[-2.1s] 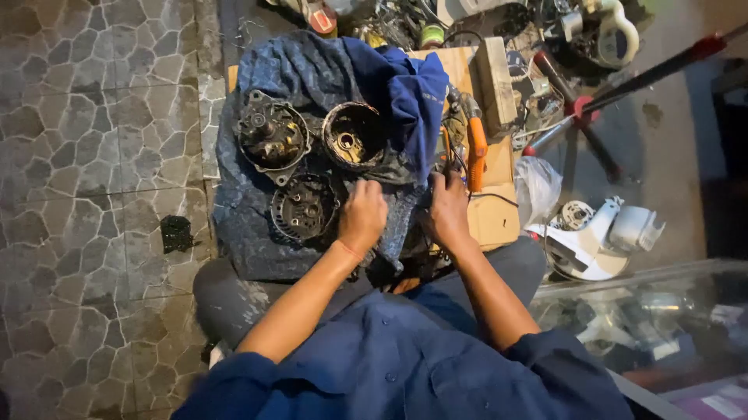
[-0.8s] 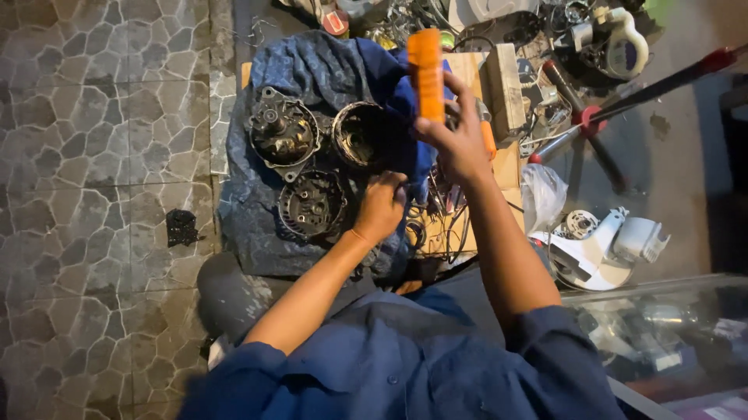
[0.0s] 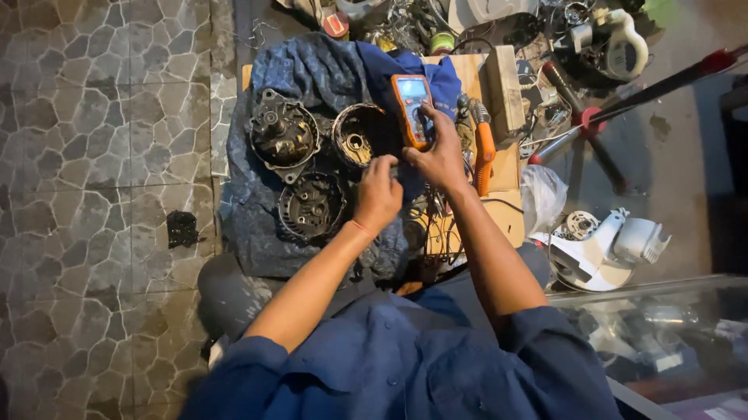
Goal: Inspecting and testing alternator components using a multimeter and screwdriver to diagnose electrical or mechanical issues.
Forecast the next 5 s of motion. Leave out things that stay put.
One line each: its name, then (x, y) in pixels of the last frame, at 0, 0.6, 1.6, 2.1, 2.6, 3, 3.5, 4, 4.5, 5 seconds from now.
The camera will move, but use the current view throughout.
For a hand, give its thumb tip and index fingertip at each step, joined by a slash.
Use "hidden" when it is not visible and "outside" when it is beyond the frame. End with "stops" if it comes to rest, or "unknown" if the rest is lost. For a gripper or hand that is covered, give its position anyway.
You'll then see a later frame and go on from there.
orange digital multimeter: (414, 110) (393, 102) (397, 115) (413, 122) (422, 130) stops
round tin of screws: (418, 231) (418, 231) (418, 231) (446, 214) (502, 231) (548, 216) (538, 179) (517, 177) (512, 172) (517, 171)
metal socket wrench: hidden hidden (446, 151) (463, 191) (491, 247) (534, 226) (526, 189) (511, 190) (512, 187) (518, 186)
left hand: (393, 184)/(397, 162) (386, 155)/(382, 117) (381, 162)/(385, 129) (399, 167)/(406, 136) (408, 180)/(421, 153) (422, 204)/(421, 158) (411, 212)/(417, 167) (413, 215)/(415, 169) (413, 214)/(415, 168) (403, 201)/(405, 167)
right hand: (404, 150)/(422, 104) (397, 137)/(405, 94) (428, 193)/(440, 185) (455, 223)/(467, 215) (505, 246)/(506, 238) (554, 236)/(559, 228) (542, 193)/(544, 188) (526, 188)/(525, 182) (526, 180)/(521, 177) (432, 151)/(458, 125)

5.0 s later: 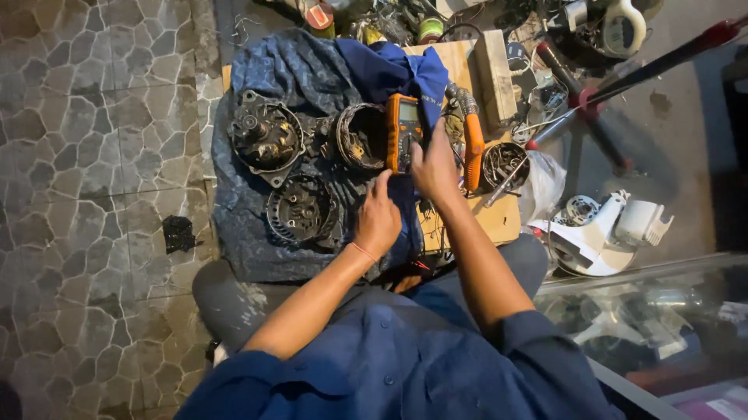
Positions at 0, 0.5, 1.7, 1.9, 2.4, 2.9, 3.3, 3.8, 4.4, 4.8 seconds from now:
orange digital multimeter: (404, 133) (398, 134) (391, 135) (382, 140) (377, 137) (372, 152) (371, 182) (371, 191) (372, 203) (372, 203)
plain blue cloth: (403, 73) (403, 73) (403, 73) (403, 73) (403, 73) (403, 73) (403, 73) (379, 101) (367, 132) (367, 132)
alternator stator ring housing: (363, 135) (360, 136) (343, 108) (336, 96) (315, 106) (313, 125) (309, 132) (306, 142) (300, 146) (308, 150)
left hand: (389, 201)/(390, 167) (378, 121)/(364, 97) (313, 121)/(313, 99) (304, 110)/(303, 90) (281, 129)/(272, 99) (280, 149)/(270, 121) (277, 157)/(269, 128) (273, 163)/(263, 137) (270, 171)/(260, 143) (278, 171)/(272, 143)
right hand: (416, 148)/(441, 120) (394, 163)/(403, 135) (392, 166)/(415, 131) (383, 173)/(406, 134) (384, 154)/(393, 136) (374, 189)/(388, 148) (372, 213)/(389, 180) (368, 160)/(368, 153) (389, 93)/(416, 70) (389, 99)/(412, 46)

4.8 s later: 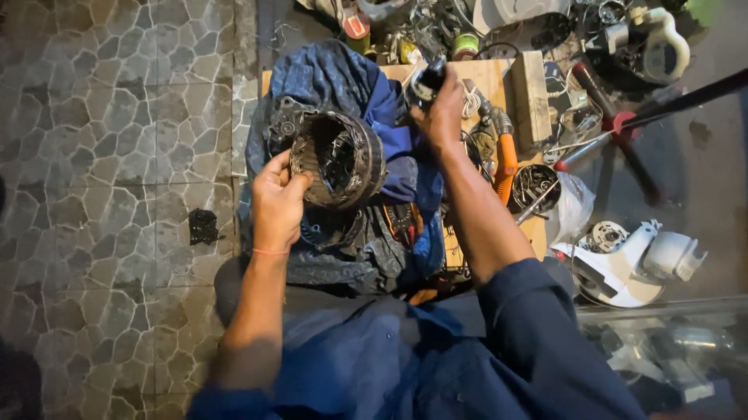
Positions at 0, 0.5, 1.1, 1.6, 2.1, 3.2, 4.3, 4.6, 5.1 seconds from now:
orange digital multimeter: (403, 220) (403, 220) (403, 220) (403, 220) (403, 220) (400, 196) (395, 205) stops
plain blue cloth: (394, 138) (394, 138) (394, 138) (395, 129) (450, 96) (464, 110) stops
alternator stator ring housing: (337, 159) (353, 160) (350, 161) (339, 156) (335, 152) (407, 105) (419, 106) stops
small grey motor part: (425, 85) (574, 102) (597, 233) (610, 208) stops
left hand: (307, 179)/(303, 150) (320, 176)/(316, 149) (322, 179)/(313, 150) (309, 175)/(299, 146) (302, 172)/(294, 142) (384, 105)/(375, 92) (441, 236)/(442, 223) (495, 204)/(482, 191) (509, 196)/(492, 184)
right hand: (419, 110)/(448, 61) (572, 137)/(628, 102) (618, 218)/(641, 230) (376, 168)/(388, 139) (511, 50)/(528, 18) (387, 224)/(410, 196) (477, 230)/(489, 232) (466, 249)/(474, 250) (470, 252)/(476, 251)

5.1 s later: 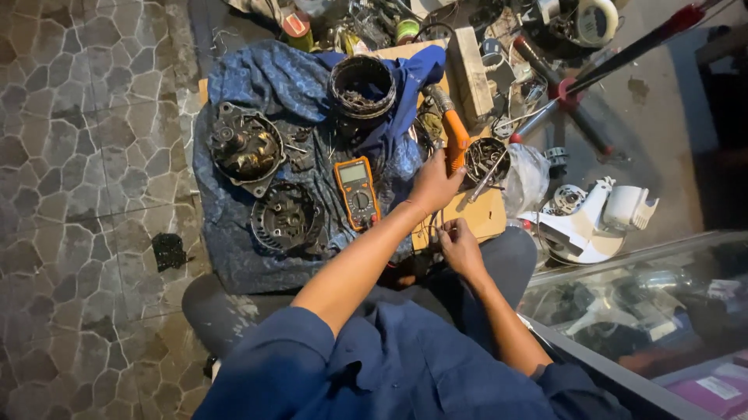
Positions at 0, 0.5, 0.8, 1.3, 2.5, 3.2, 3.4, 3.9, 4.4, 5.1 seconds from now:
black power cord with plug: (441, 224) (446, 226) (444, 221) (433, 248) (414, 241) (452, 219) (455, 215) (487, 196) (479, 243) (430, 201)
left hand: (465, 170)/(449, 162) (444, 287)/(437, 273) (447, 272)/(433, 275) (423, 220)/(431, 218) (409, 236)/(411, 218) (386, 252)/(384, 245) (386, 254)/(386, 250) (383, 254)/(384, 251) (387, 288)/(378, 258) (413, 253)/(417, 242)
right hand: (440, 232)/(445, 229) (456, 230)/(453, 220) (455, 231)/(450, 223) (447, 257)/(434, 259) (415, 266)/(404, 269) (503, 198)/(507, 186) (497, 188)/(501, 183) (505, 205)/(502, 200) (556, 246)/(540, 230) (493, 205)/(493, 191)

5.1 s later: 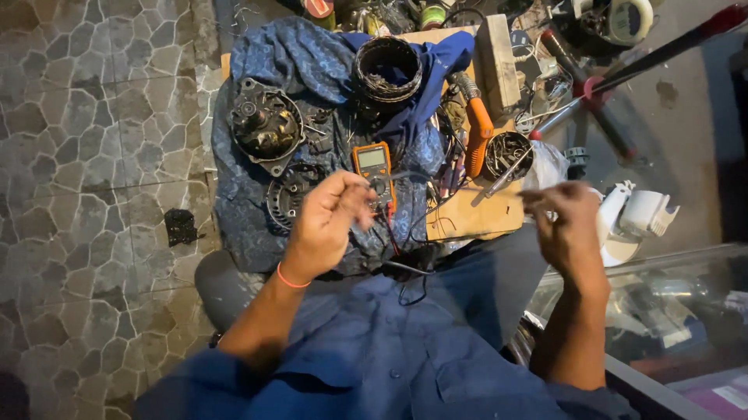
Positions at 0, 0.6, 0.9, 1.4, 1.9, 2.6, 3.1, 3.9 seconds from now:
beige power strip: (498, 65) (498, 65) (493, 61) (488, 51) (485, 46) (492, 58) stops
black power cord with plug: (450, 192) (494, 176) (480, 175) (466, 198) (465, 201) (495, 192) (540, 142) (511, 105)
left hand: (433, 243)/(437, 232) (421, 246)/(424, 211) (426, 230)/(431, 191) (428, 235)/(437, 202) (429, 236)/(439, 204) (482, 228)/(477, 204) (521, 158)/(512, 143) (530, 153)/(497, 125)
right hand: (513, 200)/(513, 186) (547, 81)/(550, 78) (514, 76)/(523, 76) (485, 89)/(509, 87) (476, 96)/(501, 81) (493, 79)/(492, 87) (493, 84)/(495, 94) (502, 42)/(509, 41)

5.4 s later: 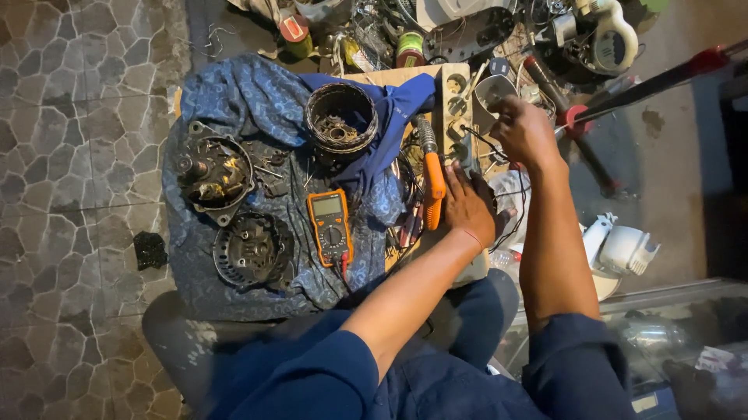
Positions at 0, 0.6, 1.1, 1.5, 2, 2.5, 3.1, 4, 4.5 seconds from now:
black power cord with plug: (489, 142) (488, 140) (487, 139) (500, 153) (504, 156) (508, 145) (500, 157) (470, 111) (472, 111)
left hand: (478, 192)/(462, 162) (482, 191)/(465, 166) (512, 217)/(473, 178) (505, 219)/(467, 172) (508, 221)/(466, 169) (510, 222)/(466, 169) (505, 221)/(465, 170) (474, 195)/(469, 174) (474, 200)/(468, 174)
right hand: (498, 124)/(490, 111) (504, 124)/(491, 113) (496, 123)/(493, 111) (521, 184)/(517, 168) (522, 180)/(522, 175) (533, 166)/(536, 159) (520, 180)/(520, 176) (455, 133)/(462, 130) (455, 135)/(467, 131)

